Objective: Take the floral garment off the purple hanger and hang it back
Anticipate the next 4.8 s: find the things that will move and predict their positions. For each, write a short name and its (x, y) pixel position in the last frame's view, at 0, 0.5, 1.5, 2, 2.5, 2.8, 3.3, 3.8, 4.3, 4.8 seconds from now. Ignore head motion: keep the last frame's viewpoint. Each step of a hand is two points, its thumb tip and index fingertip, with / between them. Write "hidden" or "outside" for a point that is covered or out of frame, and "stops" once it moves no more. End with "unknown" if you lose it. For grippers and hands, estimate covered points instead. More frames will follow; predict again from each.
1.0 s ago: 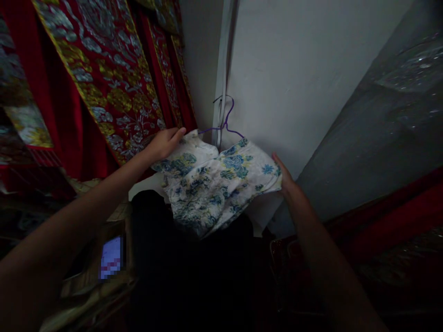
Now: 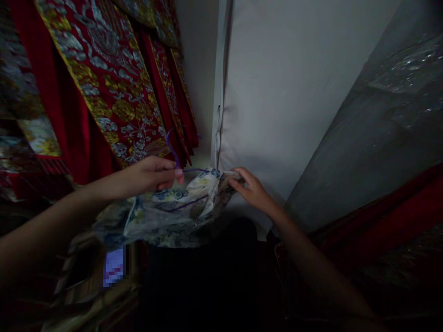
white floral garment: (176, 210) (207, 178) (217, 182) (218, 182) (220, 186) (219, 188) (216, 187) (231, 185) (219, 188) (189, 200)
purple wire hanger: (181, 175) (206, 124) (219, 142) stops
left hand: (186, 175)/(181, 185) (190, 164)/(195, 155) (220, 208)/(222, 207) (221, 207)/(216, 199) (219, 147)/(213, 145) (224, 148)/(212, 144) (220, 158)/(211, 149) (217, 177)/(214, 162) (185, 151)/(190, 142) (159, 161)/(157, 154)
right hand: (232, 181)/(232, 177) (265, 129)/(262, 137) (223, 212)/(226, 205) (220, 209)/(219, 210) (229, 203)/(231, 207) (234, 182)/(236, 174) (218, 146)/(222, 153) (291, 138)/(293, 145) (260, 193)/(267, 199) (238, 191)/(239, 186)

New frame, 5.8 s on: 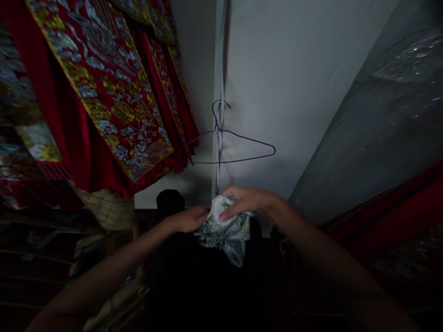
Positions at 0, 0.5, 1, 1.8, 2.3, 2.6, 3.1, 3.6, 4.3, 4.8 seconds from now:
white floral garment: (225, 228) (209, 202) (213, 196) (231, 180) (220, 186) (225, 172) (177, 221) (181, 233) (212, 194) (219, 179)
purple wire hanger: (220, 139) (220, 139) (220, 139) (222, 136) (217, 133) (197, 121) (190, 170) (204, 180) (233, 154) (235, 131)
left hand: (217, 218)/(207, 226) (179, 197)/(181, 194) (188, 160)/(196, 152) (185, 137)/(187, 142) (186, 138)/(187, 141) (189, 133)/(184, 133) (222, 138)/(233, 154) (243, 159)/(242, 163) (188, 147)/(190, 154) (184, 155)/(182, 144)
right hand: (223, 223)/(222, 219) (235, 168)/(228, 163) (242, 168)/(239, 169) unknown

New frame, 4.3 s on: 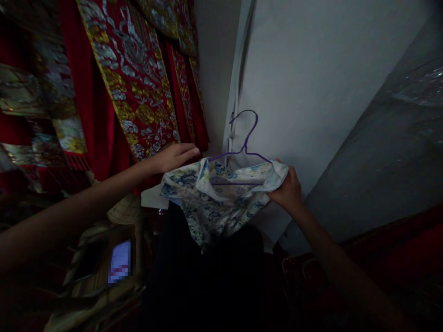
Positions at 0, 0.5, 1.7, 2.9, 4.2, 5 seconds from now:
white floral garment: (218, 198) (226, 185) (209, 188) (228, 183) (226, 208) (224, 199)
purple wire hanger: (242, 161) (246, 139) (229, 148) stops
left hand: (200, 151)/(201, 158) (195, 158)/(193, 147) (190, 206)/(180, 198) (231, 198)/(232, 189) (211, 185)/(213, 190) (206, 201)/(204, 201)
right hand: (262, 184)/(273, 161) (273, 172)/(280, 150) (217, 207)/(216, 216) (240, 151)/(237, 162) (226, 188)/(218, 199) (234, 164)/(229, 163)

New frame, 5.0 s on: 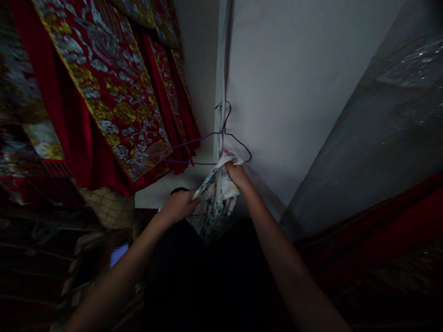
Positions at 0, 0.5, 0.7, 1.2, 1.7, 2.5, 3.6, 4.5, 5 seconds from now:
white floral garment: (218, 196) (214, 198) (215, 201) (230, 189) (223, 184) (186, 225) (209, 189) (220, 186) (220, 183)
purple wire hanger: (219, 142) (235, 143) (234, 143) (224, 135) (224, 136) (208, 161) (200, 142) (225, 145) (225, 145)
left hand: (200, 199)/(198, 199) (182, 172)/(180, 174) (194, 152)/(200, 146) (188, 141)/(184, 138) (178, 151)/(178, 154) (210, 169)/(209, 166) (191, 133)/(190, 129) (219, 214)/(218, 216) (217, 219)/(218, 210)
right hand: (225, 160)/(221, 158) (247, 175)/(244, 177) (241, 188)/(234, 182) (281, 147)/(278, 156) (272, 151)/(262, 156) (232, 198)/(226, 200) (264, 134)/(266, 140) (283, 185)/(286, 182) (218, 221)/(219, 218)

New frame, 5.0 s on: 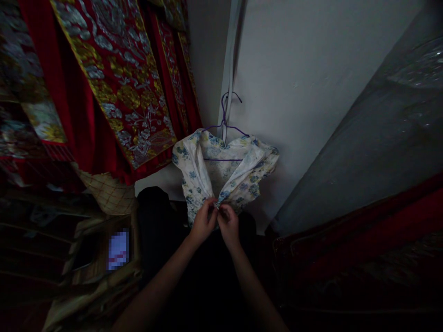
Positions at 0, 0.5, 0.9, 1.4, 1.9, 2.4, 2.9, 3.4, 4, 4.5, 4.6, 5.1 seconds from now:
white floral garment: (221, 175) (222, 174) (231, 175) (227, 178) (224, 178) (243, 179) (224, 185) (214, 203) (223, 210) (223, 193) (215, 191) (209, 196)
left hand: (217, 209)/(218, 201) (216, 206)/(218, 206) (219, 125)/(217, 128) (229, 136)/(229, 139) (218, 163)/(220, 163) (209, 145)/(202, 129) (191, 147)/(192, 147) (200, 174)/(200, 173) (212, 171)/(233, 178) (192, 197)/(183, 198) (191, 200)/(184, 203) (180, 181)/(181, 185)
right hand: (217, 211)/(218, 208) (217, 211)/(216, 210) (226, 213)/(225, 214) (240, 142)/(236, 135) (245, 118)/(239, 134) (332, 160)/(320, 169) (279, 179)/(284, 182) (224, 174)/(222, 180) (224, 177)/(223, 189) (256, 159)/(258, 152) (244, 153)/(242, 144) (249, 169)/(250, 169)

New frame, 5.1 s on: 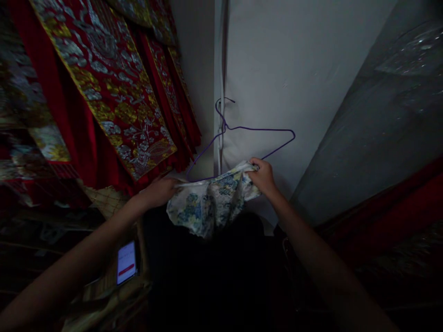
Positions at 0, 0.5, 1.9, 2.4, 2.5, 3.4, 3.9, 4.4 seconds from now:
white floral garment: (211, 201) (217, 195) (224, 174) (194, 217) (187, 219) (213, 175) (211, 181) (216, 178)
purple wire hanger: (230, 141) (229, 139) (214, 127) (182, 163) (186, 165) (228, 126) (224, 137) (224, 137)
left hand: (181, 188)/(183, 192) (191, 152)/(200, 148) (188, 138)/(184, 146) (196, 134)/(200, 142) (206, 135)/(212, 146) (195, 174)/(197, 172) (207, 195)/(205, 192) (214, 213)/(209, 202)
right hand: (248, 170)/(249, 171) (252, 176)/(247, 155) (307, 134)/(277, 137) (216, 184)/(217, 154) (212, 184)/(218, 150) (241, 160)/(253, 136) (223, 186)/(226, 190) (216, 200)/(219, 214)

